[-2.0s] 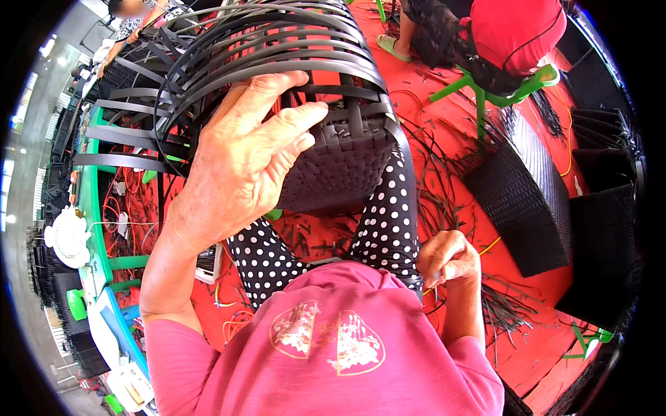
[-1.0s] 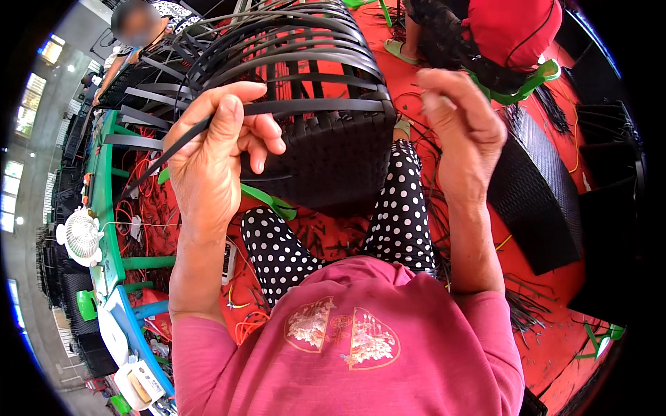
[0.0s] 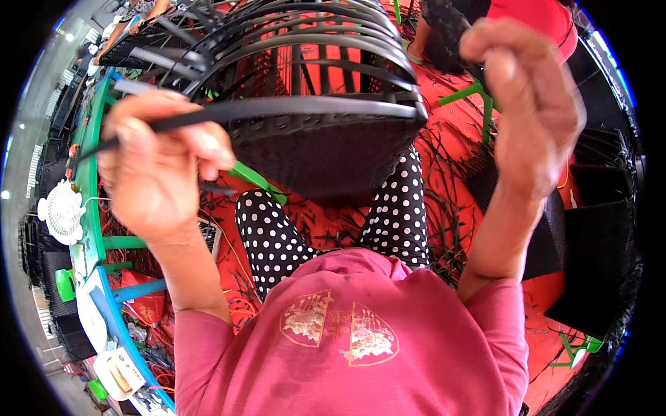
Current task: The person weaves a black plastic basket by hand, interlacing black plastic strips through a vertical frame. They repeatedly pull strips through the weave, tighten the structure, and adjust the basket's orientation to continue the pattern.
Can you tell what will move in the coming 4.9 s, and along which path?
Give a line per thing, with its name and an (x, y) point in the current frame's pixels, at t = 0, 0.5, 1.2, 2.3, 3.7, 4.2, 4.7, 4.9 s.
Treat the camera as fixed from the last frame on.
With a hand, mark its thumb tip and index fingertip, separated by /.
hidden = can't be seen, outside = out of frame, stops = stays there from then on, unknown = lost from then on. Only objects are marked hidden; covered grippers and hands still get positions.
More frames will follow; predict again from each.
black woven plastic basket: (323, 120) (315, 147) (358, 124) (340, 121) (322, 122) (292, 132) (304, 119) (310, 121)
black plastic weaving strip: (229, 110) (489, 68) (480, 61) (384, 68) (338, 76) (291, 53) (294, 89) (277, 97)
left hand: (112, 133)/(176, 92) outside/(363, 51) (348, 115)/(354, 96) (357, 90)/(350, 85) (315, 87)/(316, 91) (252, 50)/(262, 74) (247, 111)/(256, 94) (255, 114)/(262, 105)

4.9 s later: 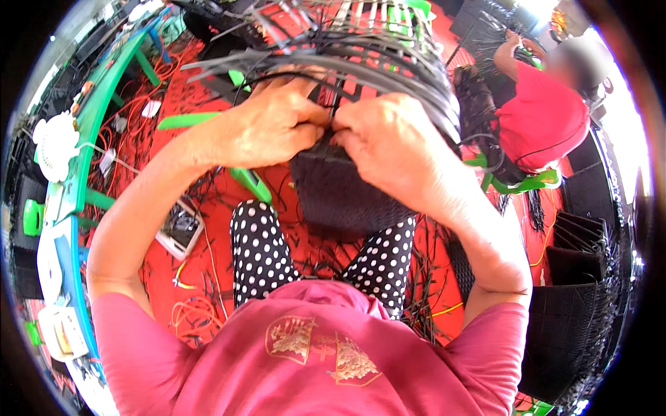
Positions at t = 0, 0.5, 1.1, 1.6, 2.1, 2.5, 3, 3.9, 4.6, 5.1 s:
black woven plastic basket: (349, 156) (335, 167) (337, 152) (304, 162) (272, 178) (337, 142) (335, 152) (350, 163) (359, 164) (366, 172)
black plastic weaving strip: (331, 125) (312, 101) (329, 108) (288, 78) (276, 65) (148, 131) (197, 127) (201, 134) (206, 143) (382, 144)
left hand: (312, 134)/(317, 128) (303, 90)/(294, 102) (279, 125)/(284, 127) (227, 88)/(245, 75) (265, 125)/(292, 111) (137, 121)/(200, 110) (139, 185)/(159, 184) (339, 165)/(340, 139) (356, 151)/(342, 137) (371, 153)/(347, 131)
right hand: (349, 137)/(355, 138) (315, 111)/(303, 102) (353, 120)/(342, 109) (299, 90)/(290, 83) (236, 12)/outside (310, 211)/(305, 199) (380, 196)/(394, 178) (393, 177)/(399, 150) (408, 159)/(410, 149) (418, 155)/(401, 157)

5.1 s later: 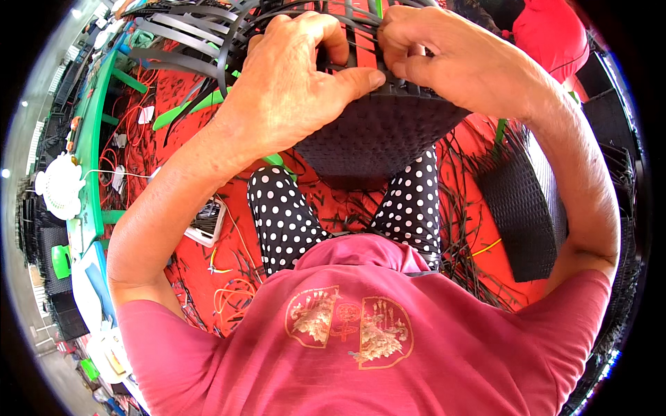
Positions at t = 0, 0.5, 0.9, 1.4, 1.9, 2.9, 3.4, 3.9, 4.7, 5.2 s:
black woven plastic basket: (364, 104) (371, 107) (353, 103) (328, 97) (332, 101) (322, 105) (302, 100) (330, 93) (375, 59) (350, 81)
black plastic weaving strip: (377, 71) (378, 65) (364, 81) (329, 74) (335, 72) (213, 92) (224, 78) (179, 134) (228, 110) (238, 106)
left hand: (365, 82)/(331, 65) (382, 91)/(332, 66) (323, 80)/(310, 70) (288, 71)/(300, 50) (330, 76)/(318, 68) (160, 89)/(169, 76) (231, 81)/(242, 106) (201, 118)/(224, 143) (407, 111)/(414, 77) (403, 132)/(419, 103)
right hand: (421, 71)/(402, 79) (410, 89)/(408, 93) (398, 90)/(398, 78) (369, 92)/(358, 61) (379, 80)/(355, 47) (373, 101)/(375, 83) (330, 105)/(319, 76) (409, 112)/(437, 84) (436, 117)/(445, 79) (445, 117)/(451, 90)

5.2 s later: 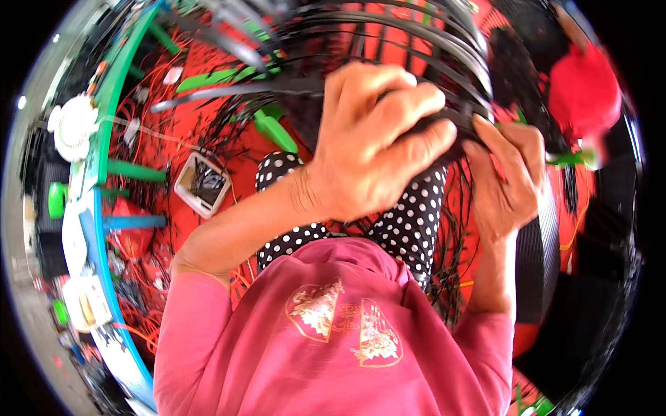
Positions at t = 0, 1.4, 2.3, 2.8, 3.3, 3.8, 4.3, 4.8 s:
black woven plastic basket: (385, 88) (314, 94) (316, 98) (325, 102) (304, 105) (318, 99) stops
black plastic weaving strip: (271, 87) (292, 102) (223, 103) (242, 98) (215, 113) (241, 85) (248, 71) (229, 69)
left hand: (424, 150)/(446, 126) (281, 119)/(267, 99) (319, 99)/(301, 83) (298, 78)/(309, 73) (289, 15)/(299, 27) outside/(331, 7) (295, 21)/(311, 22) (277, 108)/(266, 52)
right hand: (467, 144)/(479, 120) (358, 116)/(367, 78) (327, 159)/(350, 124) (455, 106)/(423, 93) (376, 131)/(370, 76) (374, 92)/(362, 42) (363, 75)/(353, 53) (481, 51)/(458, 19)

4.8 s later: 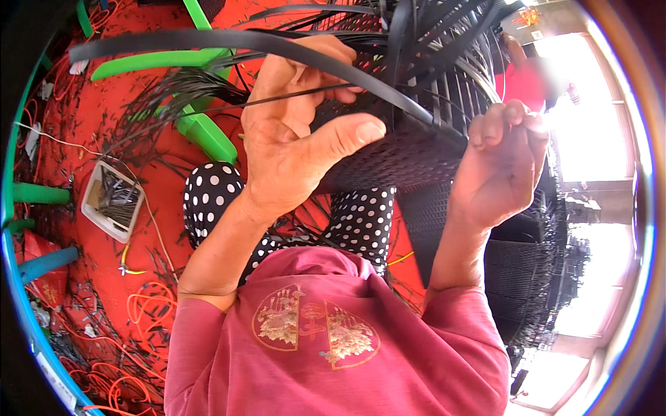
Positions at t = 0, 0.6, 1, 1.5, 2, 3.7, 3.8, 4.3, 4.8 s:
black woven plastic basket: (401, 125) (424, 120) (415, 122) (418, 121) (409, 119) (402, 118) (402, 118) (372, 113) (392, 133)
black plastic weaving strip: (281, 47) (300, 74) (292, 68) (311, 82) (281, 84) (503, 103) (503, 101) (487, 93) (384, 66)
left hand: (374, 134)/(347, 47) (384, 98)/(378, 85) (353, 94)/(335, 54) (392, 102)/(388, 87) (349, 91)/(354, 77) (393, 106)/(405, 90) (395, 105)/(403, 91) (407, 130)/(415, 99) (408, 98)/(405, 57)
right hand: (530, 136)/(536, 119) (538, 157)/(533, 128) (538, 155)/(529, 126) (533, 154)/(525, 127) (528, 153)/(520, 128) (471, 104)/(462, 81) (473, 104)/(462, 80) (472, 109)/(464, 84) (404, 103)/(415, 80)

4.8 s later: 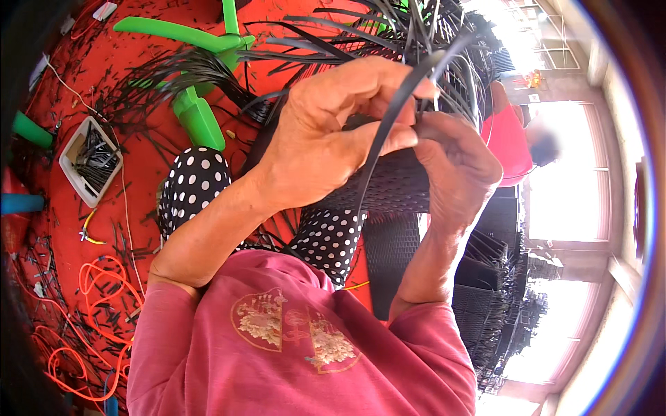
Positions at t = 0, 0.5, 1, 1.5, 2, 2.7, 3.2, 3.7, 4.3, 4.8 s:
black woven plastic basket: (390, 156) (367, 153) (375, 162) (398, 150) (424, 166) (426, 171) (426, 171) (426, 171) (425, 171) (402, 162)
black plastic weaving strip: (401, 99) (431, 73) (404, 72) hidden hidden hidden hidden hidden hidden hidden
black plastic weaving strip: hidden hidden hidden hidden hidden (506, 134) (523, 145) (526, 202) (496, 186) (466, 184)
left hand: (418, 128)/(420, 96) (392, 93)/(419, 71) (401, 140)/(410, 114) (339, 90)/(357, 19) (473, 169)/(490, 169) (480, 141)/(488, 134) (497, 143)/(473, 118) (500, 163)/(490, 177) (505, 181)/(488, 184) (428, 155)/(415, 140)
right hand: (404, 134)/(418, 116) (416, 137)/(424, 124) (404, 140)/(414, 122) (490, 166)/(491, 153) (490, 187)/(491, 176) (527, 161)/(505, 143) (548, 184)/(532, 189) (571, 172)/(568, 157) (495, 193)/(494, 173) (477, 202)/(482, 190)

